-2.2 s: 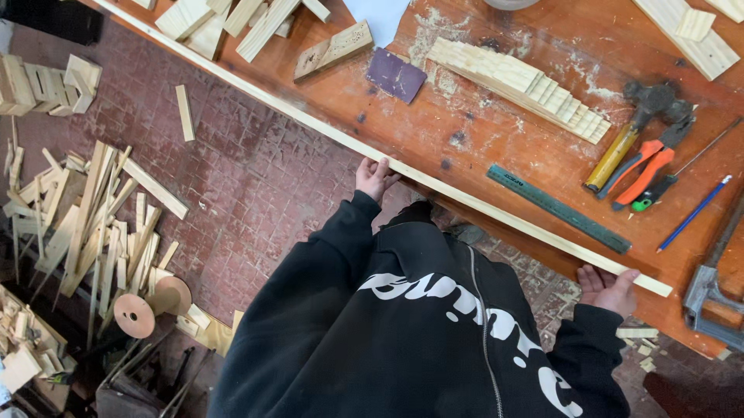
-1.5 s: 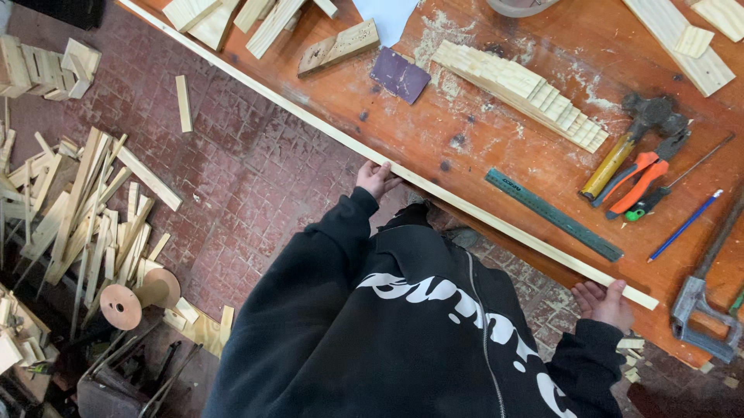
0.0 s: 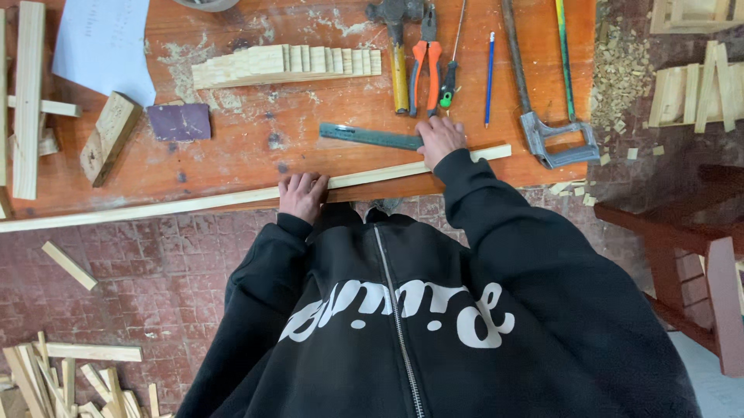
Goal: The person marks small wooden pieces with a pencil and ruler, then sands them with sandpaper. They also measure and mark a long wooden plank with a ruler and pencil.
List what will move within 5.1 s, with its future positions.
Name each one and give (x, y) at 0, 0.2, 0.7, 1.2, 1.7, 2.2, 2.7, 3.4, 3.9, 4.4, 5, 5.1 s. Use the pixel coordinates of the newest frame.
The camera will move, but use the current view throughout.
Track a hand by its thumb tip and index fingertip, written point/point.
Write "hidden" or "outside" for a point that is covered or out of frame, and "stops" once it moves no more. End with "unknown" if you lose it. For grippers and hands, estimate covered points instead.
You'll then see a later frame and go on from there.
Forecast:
long thin wooden plank: (262, 195) (252, 195) (251, 195) (251, 197) (256, 190) (314, 185) (322, 188) (321, 186) (322, 186) (316, 187) stops
teal plastic ruler: (381, 138) (378, 139) (486, 115) (425, 173) (430, 165) stops
left hand: (325, 187)/(325, 178) (315, 186)/(317, 181) (360, 193)/(355, 175) (366, 188)/(366, 186) (368, 185)/(365, 169) (375, 185)/(371, 173) (380, 187)/(370, 177) stops
right hand: (419, 150)/(420, 135) (416, 150)/(418, 140) (425, 149)/(437, 147) (459, 162)/(464, 164) (491, 161)/(504, 153) (492, 159)/(500, 146) (500, 156)/(500, 150) stops

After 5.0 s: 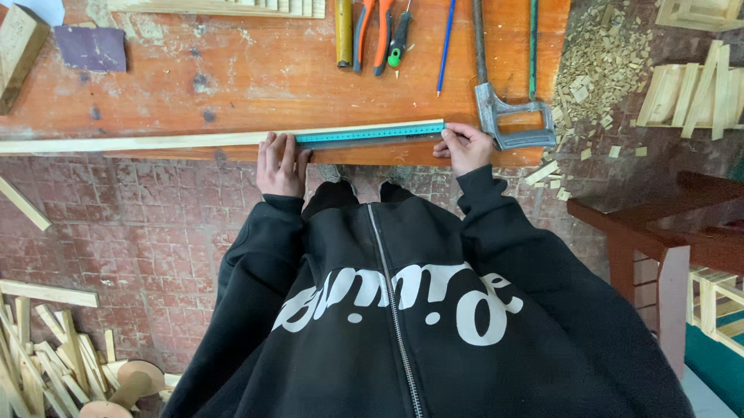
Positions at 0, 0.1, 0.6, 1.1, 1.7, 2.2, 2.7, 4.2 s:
long thin wooden plank: (221, 139) (220, 139) (196, 142) (226, 144) stops
teal plastic ruler: (366, 134) (366, 133) (355, 135) (347, 137) (353, 136) stops
blue pencil: (445, 46) (445, 46) (445, 46) (445, 46) (445, 46) (444, 47) (497, 60) (321, 119)
left hand: (311, 149)/(293, 137) (311, 148)/(294, 136) (306, 146)/(288, 136) (307, 154)/(295, 141) (367, 165)/(362, 138) (377, 167)/(366, 137) (375, 165)/(364, 136) (331, 155)/(320, 152)
right hand: (445, 131)/(445, 126) (445, 132)/(446, 126) (397, 143)/(407, 131) (399, 140)/(404, 132) (400, 141)/(406, 133) (435, 82)/(446, 76) (438, 74)/(438, 72) (283, 137)/(282, 131)

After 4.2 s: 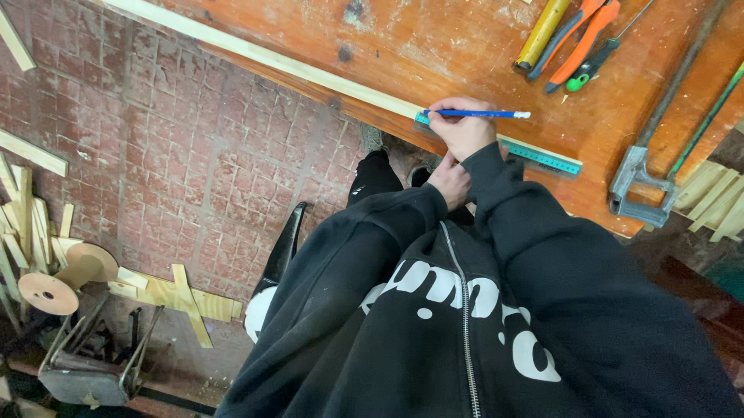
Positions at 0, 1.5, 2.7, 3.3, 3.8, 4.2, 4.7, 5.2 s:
teal plastic ruler: (502, 144) (502, 146) (362, 96) (336, 94) stops
blue pencil: (477, 114) (525, 187) (458, 165) (443, 162) (439, 157) stops
left hand: (462, 153)/(453, 145) (486, 185)/(502, 155) (371, 126)/(368, 96) (358, 112)/(343, 86) (358, 104)/(348, 85) (363, 109)/(349, 89) stops
right hand: (429, 115)/(432, 109) (511, 160)/(514, 159) (437, 139)/(442, 135) (421, 134)/(428, 131) stops

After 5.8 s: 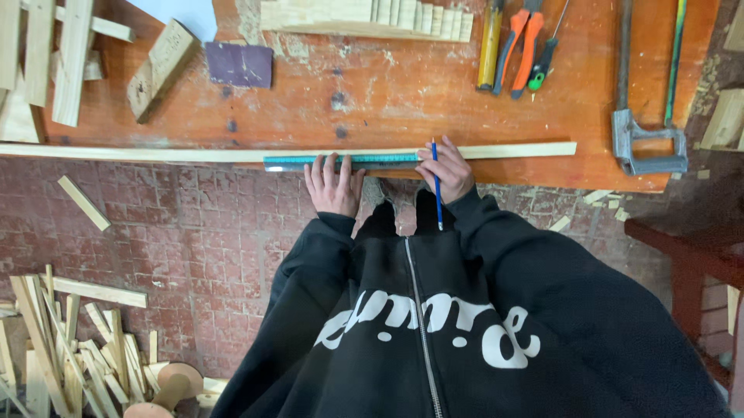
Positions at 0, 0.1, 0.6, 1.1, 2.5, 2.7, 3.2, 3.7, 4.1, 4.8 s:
teal plastic ruler: (342, 160) (341, 160) (341, 159) (340, 160) (342, 162) (341, 161) (341, 162) (337, 163) (316, 166) (265, 166)
blue pencil: (437, 185) (437, 185) (437, 184) (437, 183) (437, 183) (437, 184) (437, 183) (439, 182) (330, 141) (285, 147)
left hand: (365, 167)/(348, 156) (364, 168)/(348, 156) (365, 168)/(349, 156) (366, 167)/(348, 156) (368, 169)/(348, 157) (367, 169)/(349, 157) (368, 169)/(349, 157) (363, 169)/(343, 159) (344, 172)/(331, 162) (330, 179)/(332, 171)
right hand: (413, 166)/(419, 167) (412, 166)/(418, 166) (412, 166)/(419, 166) (412, 167)/(419, 166) (412, 167)/(419, 167) (411, 168)/(419, 167) (412, 167)/(420, 166) (411, 164)/(408, 158) (295, 131)/(290, 144) (259, 163)/(259, 158)

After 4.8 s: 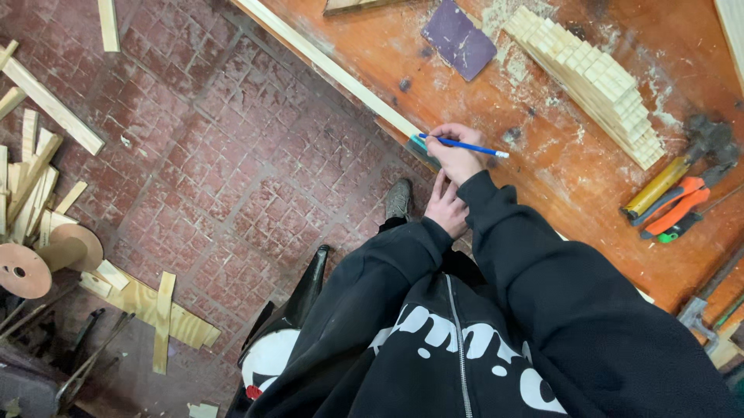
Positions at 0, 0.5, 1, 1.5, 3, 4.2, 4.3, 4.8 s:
teal plastic ruler: (418, 144) (419, 145) (419, 144) (465, 174) (394, 110) (364, 88) (363, 87) (367, 98)
blue pencil: (463, 145) (462, 145) (463, 146) (534, 164) (429, 178) stops
left hand: (475, 200)/(478, 193) (476, 202)/(481, 192) (475, 202)/(482, 191) (493, 203)/(487, 191) (411, 141)/(410, 117) (379, 112)/(372, 86) (379, 113)/(373, 87) (368, 103)/(378, 98)
right hand: (424, 141)/(427, 136) (427, 142)/(429, 138) (431, 141)/(433, 137) (497, 125)/(485, 123) (431, 150)/(427, 147) (433, 148)/(434, 147) (435, 146)/(434, 146) (426, 153)/(435, 147)

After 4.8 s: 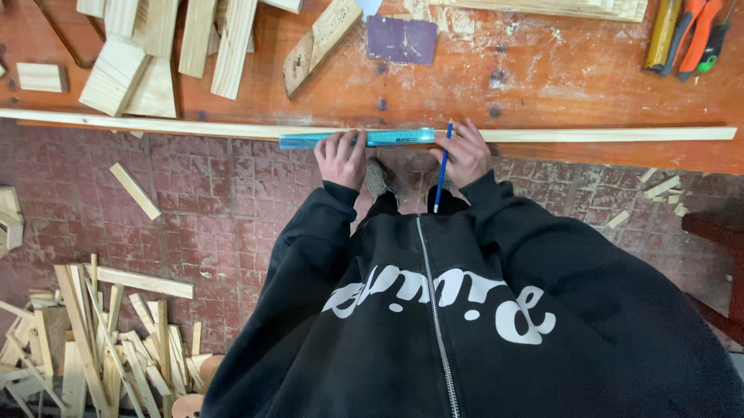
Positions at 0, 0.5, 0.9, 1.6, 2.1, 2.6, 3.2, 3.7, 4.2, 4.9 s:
teal plastic ruler: (357, 139) (396, 136) (409, 134) (416, 135) (422, 135) (424, 134) (430, 135) stops
left hand: (361, 143)/(365, 133) (402, 144)/(407, 135) (416, 153)/(418, 134) (389, 158)/(384, 137) (395, 154)/(394, 136) (395, 155)/(397, 135) (405, 157)/(406, 136) (403, 156)/(402, 136) (404, 155)/(403, 135) (401, 160)/(398, 140)

